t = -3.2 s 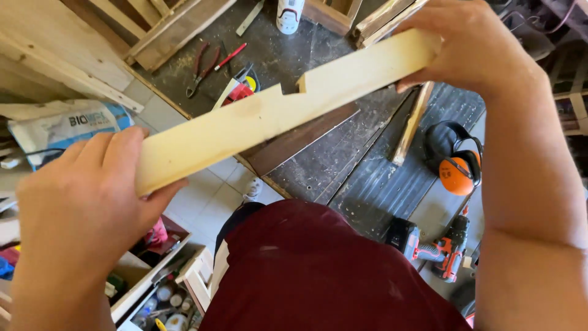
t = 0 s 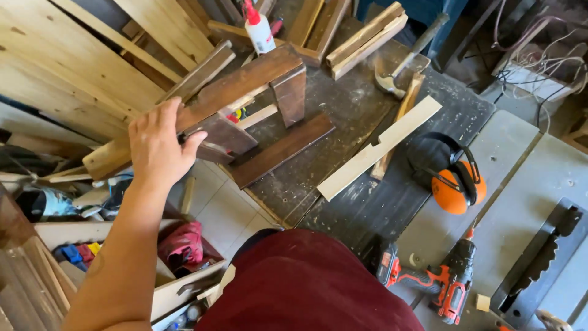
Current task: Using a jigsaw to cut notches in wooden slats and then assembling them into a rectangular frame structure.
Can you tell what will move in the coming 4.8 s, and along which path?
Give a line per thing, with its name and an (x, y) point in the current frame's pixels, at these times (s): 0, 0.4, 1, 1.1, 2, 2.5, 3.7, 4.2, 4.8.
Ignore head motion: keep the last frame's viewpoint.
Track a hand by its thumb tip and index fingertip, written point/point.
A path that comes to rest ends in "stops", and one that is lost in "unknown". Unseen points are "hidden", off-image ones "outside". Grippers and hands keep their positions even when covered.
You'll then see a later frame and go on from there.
thick notched pine slat with a knot: hidden hidden (183, 75) (167, 75) (182, 101) (180, 145) (188, 174) stops
dark brown wooden frame: (234, 106) (222, 113) (185, 118) (192, 104) (186, 121) (168, 125) (198, 134) stops
left hand: (203, 136)/(178, 100) (200, 135)/(171, 102) (55, 144)/(119, 112) (73, 153)/(110, 113) (116, 161)/(100, 128) (104, 200)/(81, 166) (98, 218)/(88, 191) (106, 220)/(92, 192) (108, 221)/(93, 193)

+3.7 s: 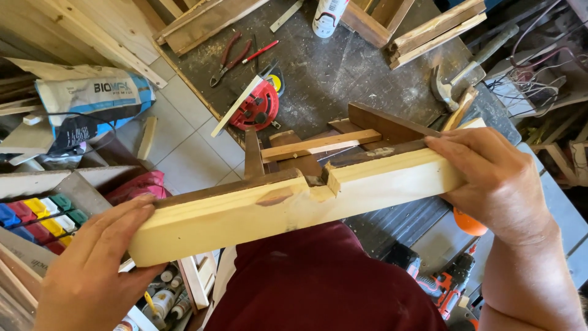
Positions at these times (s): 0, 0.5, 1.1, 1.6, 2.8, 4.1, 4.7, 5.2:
thick notched pine slat with a knot: (301, 204) (301, 204) (302, 205) (301, 205) (301, 204) (278, 177) (351, 241) (344, 253)
dark brown wooden frame: (317, 152) (317, 151) (317, 151) (318, 151) (317, 152) (342, 158) (310, 129) (303, 141)
left hand: (156, 239)/(148, 207) (164, 241)/(149, 207) (165, 241)/(148, 205) (166, 235)/(148, 208) (163, 233)/(151, 206) outside/(107, 275) (224, 329)/(179, 315) (228, 263)/(253, 247)
right hand: (464, 155)/(432, 142) (470, 160)/(435, 142) (461, 153)/(433, 143) (470, 157)/(434, 143) (479, 171)/(437, 142) (411, 157)/(438, 145) (393, 153)/(394, 131) (495, 328)/(482, 287)

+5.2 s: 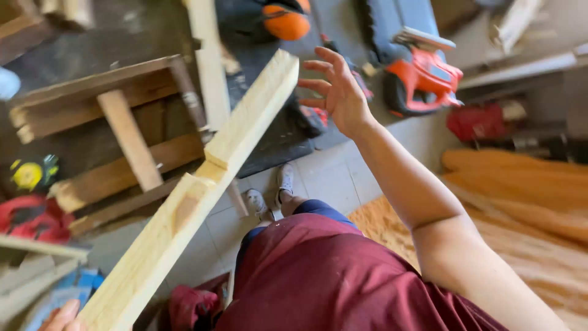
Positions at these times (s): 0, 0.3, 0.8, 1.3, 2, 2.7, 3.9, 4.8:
thick notched pine slat with a knot: (211, 179) (320, 179) (493, 176) (487, 113) (496, 37) outside (402, 132) (399, 126)
orange and black jigsaw: (421, 78) (421, 78) (421, 78) (421, 78) (419, 74) (464, 71) (482, 139) (473, 125)
left hand: (143, 305)/(107, 287) (210, 268)/(216, 242) (482, 171)/(497, 175) (412, 142)/(403, 128) (415, 103)/(398, 116) (468, 90)/(460, 92) (503, 158)/(478, 165) (488, 154)/(472, 160)
right hand: (338, 64)/(314, 52) (391, 138)/(376, 117) (490, 192)/(468, 166) (501, 129)/(526, 104) (526, 71)/(533, 52) (520, 13)/outside (409, 118)/(392, 117) (409, 120)/(389, 120)

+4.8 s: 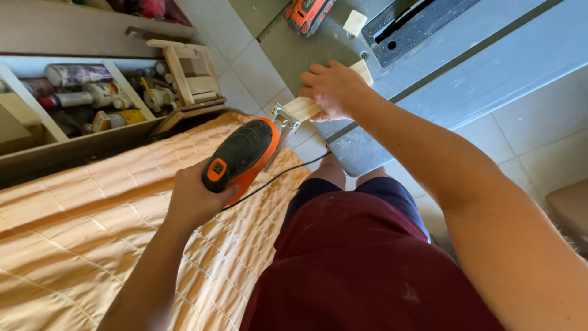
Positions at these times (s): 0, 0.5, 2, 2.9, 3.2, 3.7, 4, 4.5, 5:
orange and black jigsaw: (248, 154) (249, 148) (251, 142) (251, 141) (251, 139) (252, 138) (252, 138) (256, 135) (226, 174)
left hand: (233, 187)/(230, 173) (229, 185)/(219, 178) (230, 176)/(224, 166) (233, 175)/(224, 165) (233, 173)/(224, 165) (233, 173)/(224, 164) (234, 170)/(225, 162) (237, 169)/(228, 158) (214, 216)/(203, 205)

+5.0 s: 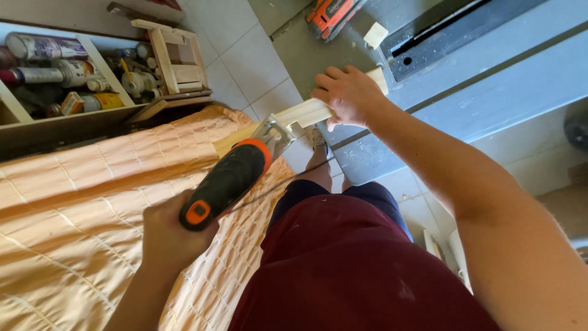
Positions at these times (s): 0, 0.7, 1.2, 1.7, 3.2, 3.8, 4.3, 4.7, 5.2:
thick notched pine slat with a knot: (299, 116) (300, 116) (306, 105) (306, 121) (318, 114) stops
orange and black jigsaw: (234, 175) (205, 203) (211, 208) (226, 198) (264, 152) stops
left hand: (216, 217)/(205, 205) (194, 246)/(182, 248) (198, 249)/(188, 243) (205, 241)/(201, 224) (231, 186)/(231, 175) (238, 186)/(232, 175) stops
right hand: (326, 127)/(317, 96) (338, 114)/(338, 99) (328, 131)/(323, 96) (324, 130)/(315, 100) (327, 128)/(328, 97) stops

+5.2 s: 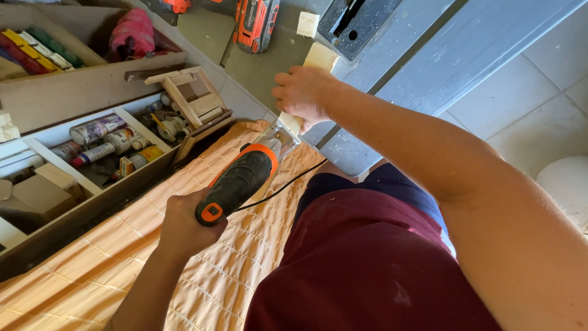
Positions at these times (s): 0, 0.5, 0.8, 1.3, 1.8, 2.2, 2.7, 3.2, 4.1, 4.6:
thick notched pine slat with a knot: (289, 122) (290, 123) (289, 126) (290, 126) (290, 126) (291, 126) (291, 123) (285, 139) (512, 53) (514, 86)
orange and black jigsaw: (243, 179) (242, 181) (241, 186) (244, 185) (244, 185) (245, 183) (245, 181) (187, 219) (245, 174) (341, 136)
left hand: (220, 219)/(214, 213) (221, 223)/(214, 216) (221, 229)/(213, 221) (224, 227)/(214, 220) (226, 225)/(216, 220) (225, 224)/(215, 219) (227, 222)/(217, 216) (189, 261)/(175, 262) (229, 210)/(224, 185) (310, 151)/(315, 139)
right hand: (302, 132)/(292, 106) (302, 130)/(292, 104) (302, 129)/(292, 103) (301, 130)/(293, 105) (303, 131)/(293, 106) (302, 129)/(291, 105) (305, 130)/(289, 104) (307, 133)/(293, 105) (527, 123)/(424, 134) (546, 144)/(442, 166)

